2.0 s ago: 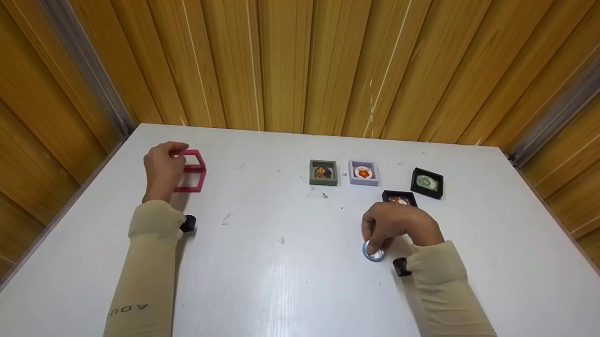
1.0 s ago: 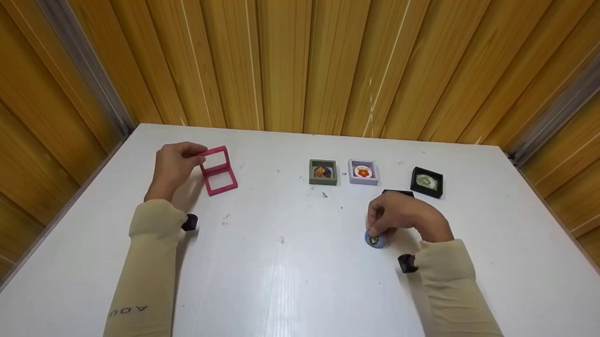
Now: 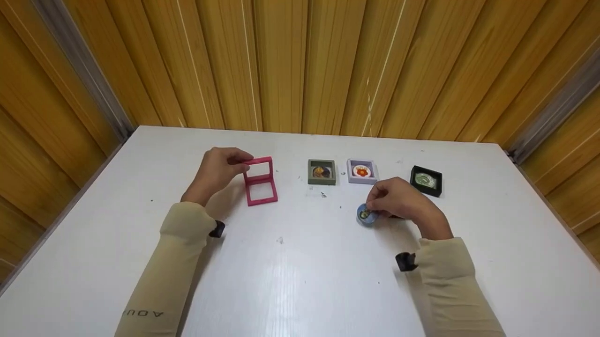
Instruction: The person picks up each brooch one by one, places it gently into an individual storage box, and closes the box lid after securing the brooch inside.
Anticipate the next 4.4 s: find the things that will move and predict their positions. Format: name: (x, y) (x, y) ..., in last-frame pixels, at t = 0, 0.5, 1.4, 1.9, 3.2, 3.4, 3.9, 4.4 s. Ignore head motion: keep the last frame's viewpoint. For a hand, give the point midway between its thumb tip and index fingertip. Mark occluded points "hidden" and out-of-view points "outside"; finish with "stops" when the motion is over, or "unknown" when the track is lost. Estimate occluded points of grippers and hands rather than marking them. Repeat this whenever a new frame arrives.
pink hinged display box: (260, 182) (276, 186) (301, 195) (310, 200) (332, 202) stops
round blue brooch: (367, 214) (366, 203) (356, 200) (347, 201) (332, 206) stops
left hand: (255, 166) (273, 171) (300, 180) (309, 184) (328, 184) stops
right hand: (373, 210) (373, 200) (366, 197) (356, 198) (342, 202) stops

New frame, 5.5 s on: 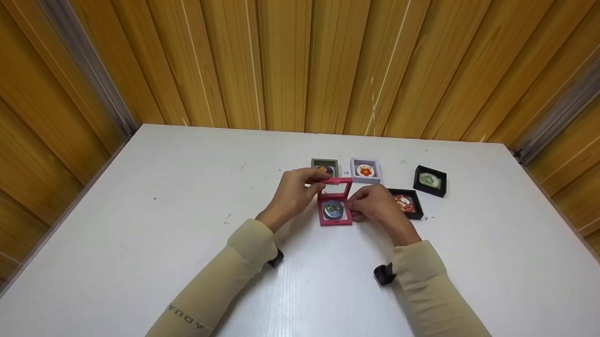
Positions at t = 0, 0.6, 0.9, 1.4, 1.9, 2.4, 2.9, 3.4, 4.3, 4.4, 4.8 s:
left hand: (332, 184) (333, 191) (334, 200) (332, 208) (333, 214) (332, 216) (334, 218) (335, 218) (325, 204) stops

